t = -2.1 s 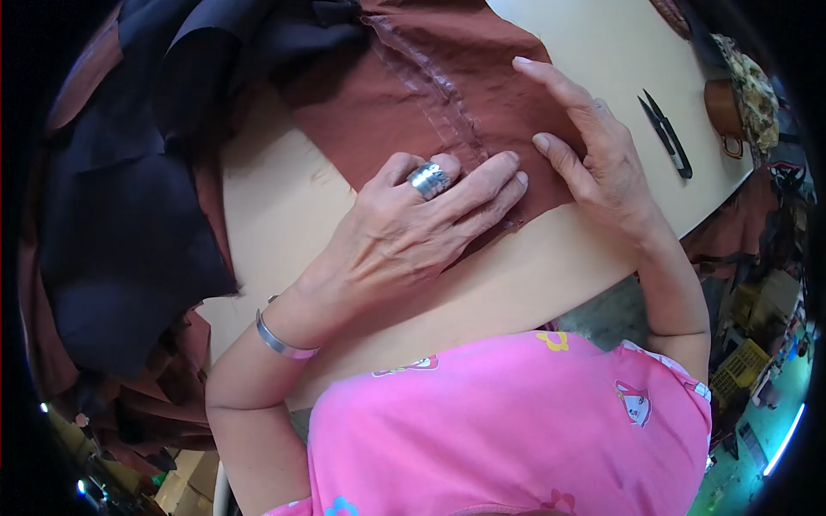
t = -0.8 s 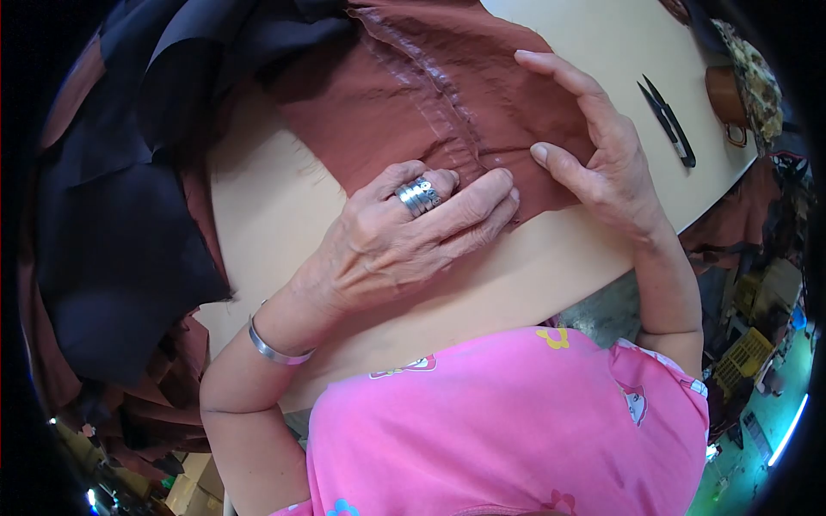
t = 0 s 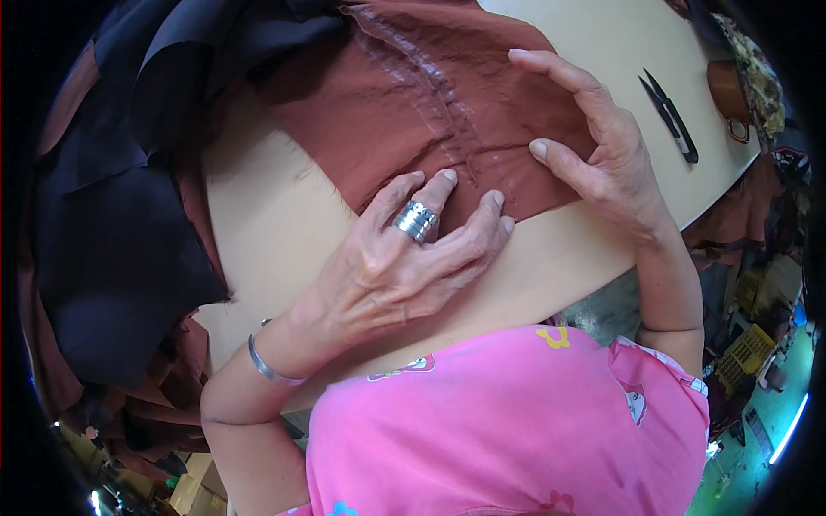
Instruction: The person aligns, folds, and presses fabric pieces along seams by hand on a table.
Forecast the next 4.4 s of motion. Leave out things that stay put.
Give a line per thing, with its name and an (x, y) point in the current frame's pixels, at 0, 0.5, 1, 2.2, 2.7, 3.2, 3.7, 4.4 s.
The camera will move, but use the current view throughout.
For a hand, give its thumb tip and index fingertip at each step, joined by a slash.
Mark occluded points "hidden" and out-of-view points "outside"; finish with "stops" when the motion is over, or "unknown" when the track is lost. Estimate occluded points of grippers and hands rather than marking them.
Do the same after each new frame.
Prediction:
rust-brown fabric piece with attached black panels: (429, 101) (427, 100) (431, 105) (444, 103) (455, 113) (467, 118) (479, 145) (453, 117)
left hand: (450, 254)/(500, 222) (426, 205)/(489, 162) (431, 217)/(472, 171) (416, 183)/(475, 145) (432, 222)/(496, 193) (412, 173)/(458, 131) (410, 159)/(473, 121) (424, 206)/(496, 181)

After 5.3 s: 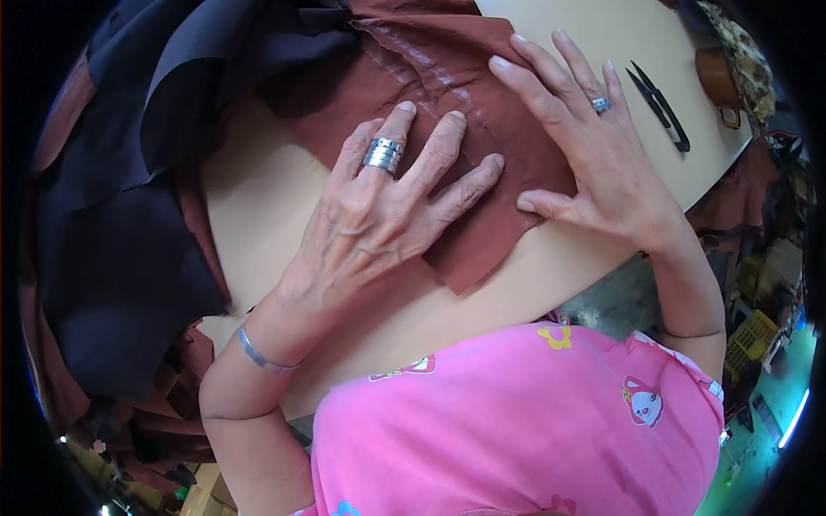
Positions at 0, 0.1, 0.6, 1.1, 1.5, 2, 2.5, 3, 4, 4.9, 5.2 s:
left hand: (427, 194)/(493, 161) (427, 196)/(496, 163) (379, 142)/(405, 103) (389, 149)/(416, 105) (396, 149)/(419, 106) (390, 135)/(457, 96) (389, 143)/(450, 101) (368, 125)/(419, 90) (369, 129)/(435, 87) (371, 112)/(414, 77) (383, 114)/(429, 76)
right hand: (532, 194)/(497, 66) (533, 214)/(509, 80) (484, 30)/outside (461, 25)/outside (479, 51)/outside (486, 42)/outside (484, 39)/outside (476, 37)/outside (460, 24)/outside (474, 43)/outside (484, 32)/outside

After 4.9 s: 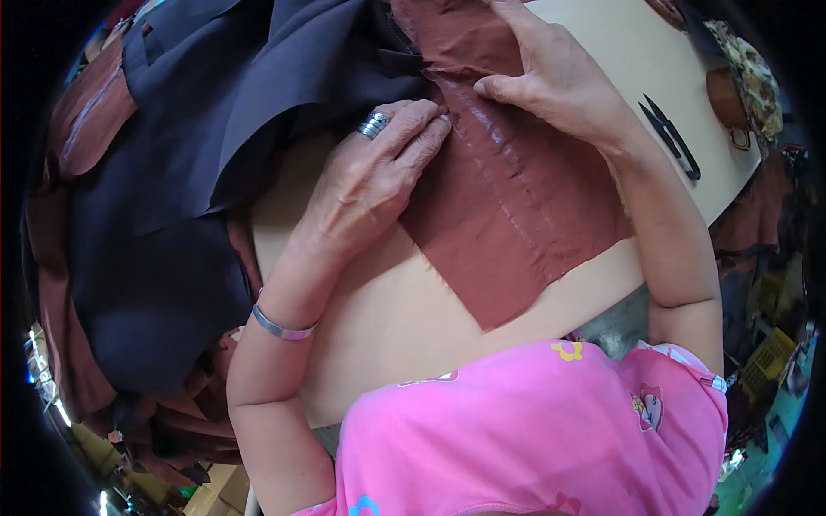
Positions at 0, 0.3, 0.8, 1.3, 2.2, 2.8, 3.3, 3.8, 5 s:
rust-brown fabric piece with attached black panels: (490, 161) (500, 165) (495, 165) (504, 162) (489, 155) (487, 160) (483, 167) (488, 157) (464, 172)
left hand: (407, 152)/(445, 122) (418, 155)/(458, 121) (405, 146)/(474, 119) (422, 149)/(461, 121) (407, 140)/(438, 110) (404, 137)/(431, 117) (399, 139)/(435, 124) (415, 149)/(447, 147) (396, 89)/(378, 62)
right hand: (498, 90)/outside (506, 78)/outside (505, 72)/outside (508, 85)/(474, 1) (471, 32)/outside (470, 66)/outside (470, 66)/outside (515, 40)/outside (472, 124)/(437, 109)

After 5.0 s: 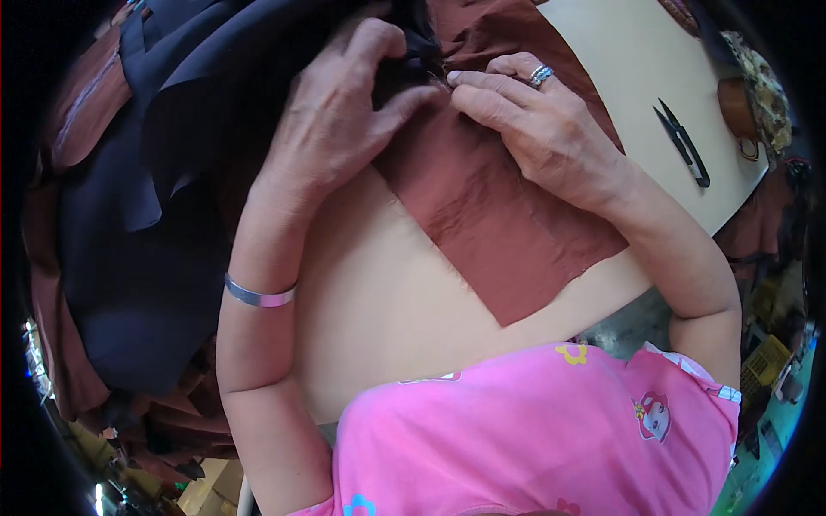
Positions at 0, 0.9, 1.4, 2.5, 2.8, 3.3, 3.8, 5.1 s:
rust-brown fabric piece with attached black panels: (480, 168) (474, 162) (475, 164) (473, 168) (466, 165) (462, 163) (471, 160) (474, 169)
left hand: (411, 76)/(393, 46) (421, 14)/outside outside outside/(411, 0) outside outside (424, 10)/(407, 6) (432, 17)/outside
right hand: (491, 118)/(455, 99) (505, 111)/(461, 99) (497, 110)/(458, 94) (493, 108)/(448, 89) (495, 100)/(448, 77) (505, 95)/(449, 69) (498, 93)/(445, 67) (506, 140)/(487, 123)

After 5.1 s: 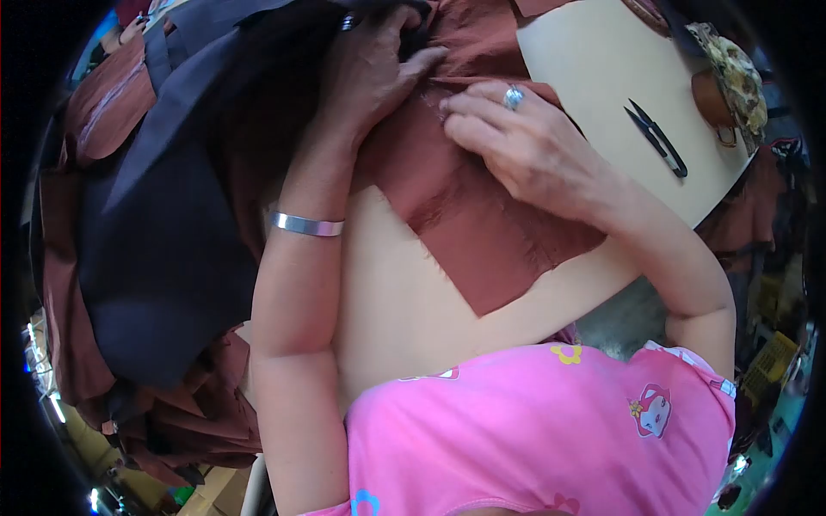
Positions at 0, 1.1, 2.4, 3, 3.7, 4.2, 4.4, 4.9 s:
rust-brown fabric piece with attached black panels: (458, 174) (465, 161) (440, 177) (450, 171) (454, 182) (450, 198) (450, 201) (457, 197)
left hand: (418, 46)/(409, 30) (408, 33)/(394, 26) (422, 72)/(400, 25) (440, 103)/(411, 29) (421, 106)/(431, 96) (354, 283)/(373, 278) (356, 246)/(371, 272) (378, 238)/(406, 244)
right hand: (482, 146)/(464, 132) (507, 122)/(480, 79) (494, 246)/(490, 228) (498, 261)/(493, 244) (514, 297)/(502, 288) (472, 11)/(485, 30) (482, 21)/(488, 38) (484, 20)/(485, 38)

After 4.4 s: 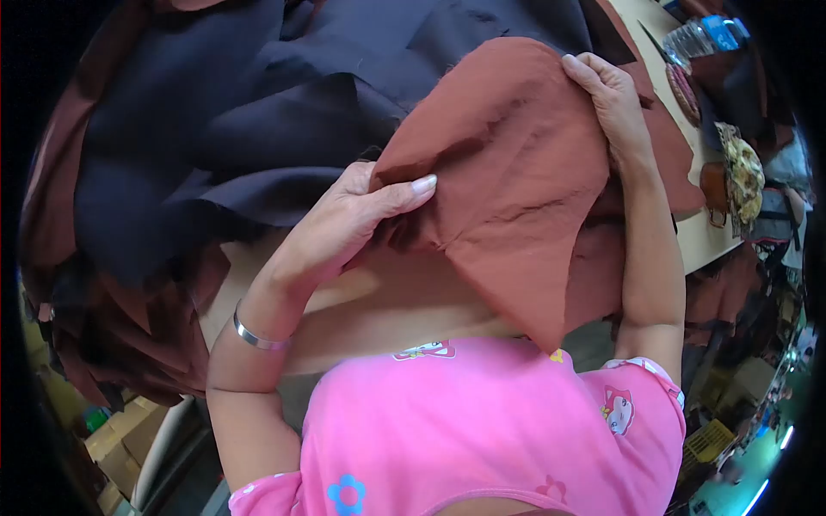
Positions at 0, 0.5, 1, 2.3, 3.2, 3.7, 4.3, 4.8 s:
rust-brown fabric piece with attached black panels: (503, 181) (509, 180) (519, 180) (518, 186) (511, 219) (494, 239) (484, 232) (461, 166)
left hand: (436, 176)/(431, 207) (455, 178)/(463, 198) (472, 240)/(482, 192) (458, 197)/(459, 192) (464, 256)/(453, 235) (458, 256)/(451, 238) (458, 217)/(471, 210) (404, 102)/(409, 86)
right hand: (569, 61)/(567, 75) (572, 61)/(566, 74) (576, 66)/(571, 72) (537, 125)/(536, 88) (589, 181)/(558, 101) (556, 206)/(532, 118) unknown

